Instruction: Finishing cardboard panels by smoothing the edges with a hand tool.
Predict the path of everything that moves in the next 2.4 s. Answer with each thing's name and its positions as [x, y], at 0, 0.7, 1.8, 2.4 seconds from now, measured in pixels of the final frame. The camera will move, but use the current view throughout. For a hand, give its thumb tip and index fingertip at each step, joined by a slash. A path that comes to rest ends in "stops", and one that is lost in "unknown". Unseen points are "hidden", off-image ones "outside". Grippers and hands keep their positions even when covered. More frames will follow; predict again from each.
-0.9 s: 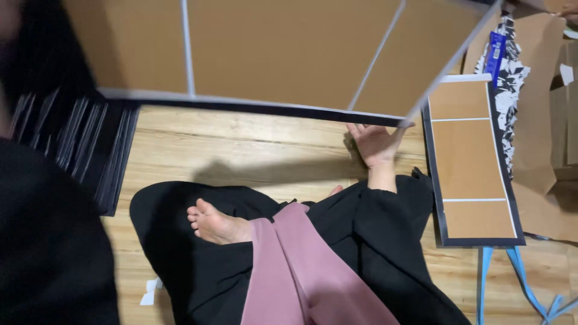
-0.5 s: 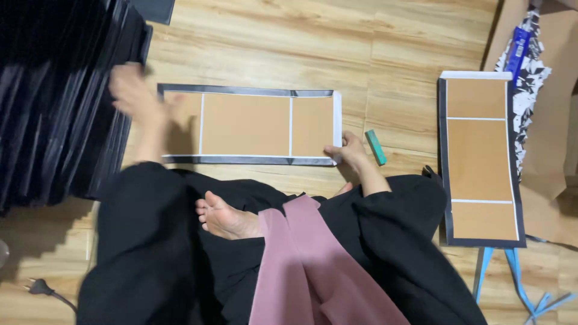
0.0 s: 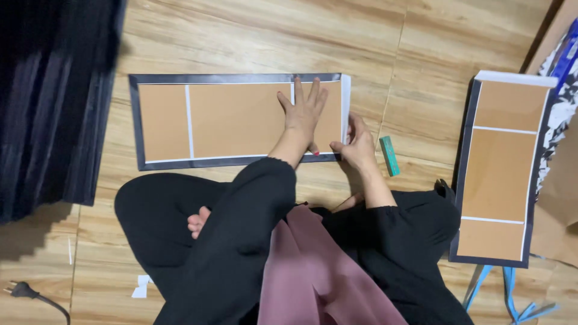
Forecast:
small green smoothing block: [389, 155] [380, 140] [329, 169] [337, 78]
left hand: [307, 154]/[325, 92] [305, 155]/[336, 98] [310, 152]/[335, 95] [313, 107]/[324, 89]
right hand: [330, 142]/[346, 111] [374, 145]/[385, 137] [333, 176]/[331, 167] [336, 86]/[337, 73]

